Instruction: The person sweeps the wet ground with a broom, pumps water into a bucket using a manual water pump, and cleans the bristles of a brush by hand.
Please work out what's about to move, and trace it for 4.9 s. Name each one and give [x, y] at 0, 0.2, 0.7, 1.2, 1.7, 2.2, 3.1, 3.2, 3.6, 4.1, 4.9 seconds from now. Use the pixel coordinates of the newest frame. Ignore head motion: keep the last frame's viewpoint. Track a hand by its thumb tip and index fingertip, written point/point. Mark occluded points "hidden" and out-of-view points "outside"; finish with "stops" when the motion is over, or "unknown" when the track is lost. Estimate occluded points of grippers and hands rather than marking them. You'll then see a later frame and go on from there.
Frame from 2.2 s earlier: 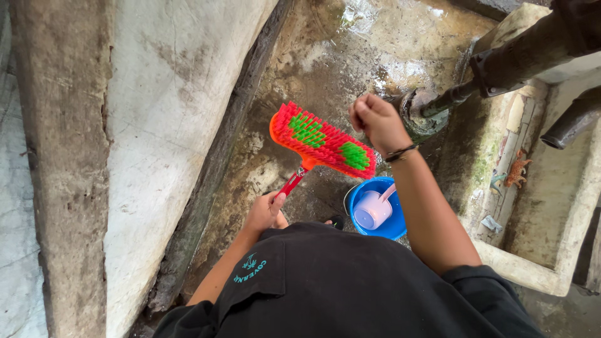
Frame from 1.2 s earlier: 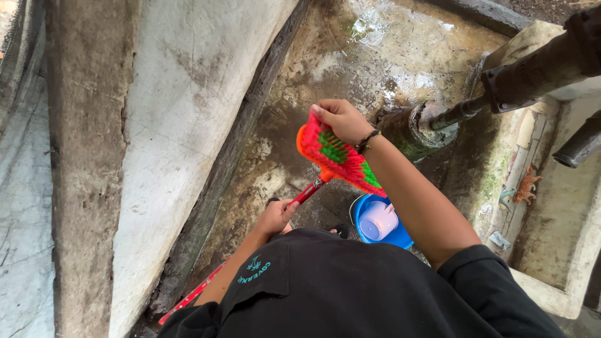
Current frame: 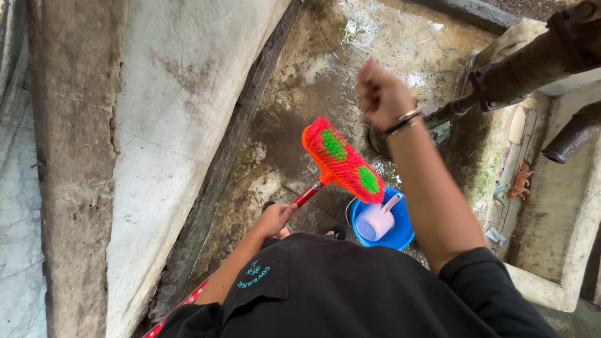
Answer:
orange scrub broom with red and green bristles: [340, 163] [332, 156] [332, 156] [335, 155] [333, 148] [335, 150] [316, 140] [308, 143] [301, 146] [314, 152] [326, 146]
left hand: [297, 206]/[290, 220] [291, 202]/[289, 213] [297, 198]/[292, 213] [301, 198]/[296, 208] [295, 198]/[290, 210] [300, 197]/[292, 211] [279, 200]/[282, 200] [275, 198]/[279, 199] [273, 196]/[278, 207] [281, 196]/[279, 207] [294, 193]/[285, 208]
right hand: [366, 66]/[373, 77] [354, 85]/[353, 89] [305, 136]/[318, 127] [333, 117]/[340, 119] [380, 96]/[381, 99] [318, 128]/[325, 128] [413, 116]/[411, 118] [406, 131]/[405, 130] [349, 142]/[346, 147] [365, 129]/[367, 144] [337, 166]/[351, 157]

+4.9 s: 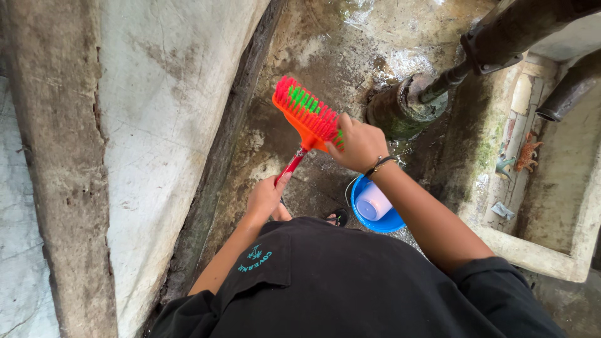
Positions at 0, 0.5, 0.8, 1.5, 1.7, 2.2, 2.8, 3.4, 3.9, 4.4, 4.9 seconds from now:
orange scrub broom with red and green bristles: [317, 122] [316, 120] [315, 117] [312, 131] [312, 129] [313, 125] [312, 129] [304, 127] [288, 125] [287, 127] [294, 130]
left hand: [289, 174]/[282, 190] [288, 175]/[281, 188] [290, 173]/[282, 188] [286, 182]/[280, 197] [286, 181]/[280, 196] [288, 180]/[282, 196] [285, 181]/[280, 195] [275, 179]/[274, 198] [267, 180]/[268, 199] [267, 183]/[267, 196] [271, 185]/[269, 191]
right hand: [329, 141]/[343, 130] [329, 140]/[336, 128] [333, 133]/[335, 128] [366, 96]/[360, 107] [350, 114]/[345, 120] [325, 137]/[333, 133] [384, 98]/[381, 108] [389, 100]/[383, 103] [335, 139]/[348, 138] [358, 109]/[357, 122] [344, 107]/[350, 120]

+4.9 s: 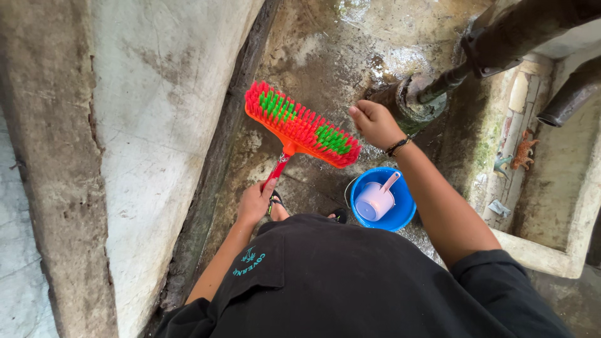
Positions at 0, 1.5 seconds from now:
orange scrub broom with red and green bristles: [300, 127] [284, 122]
right hand: [353, 107]/[358, 121] [391, 38]/[395, 29]

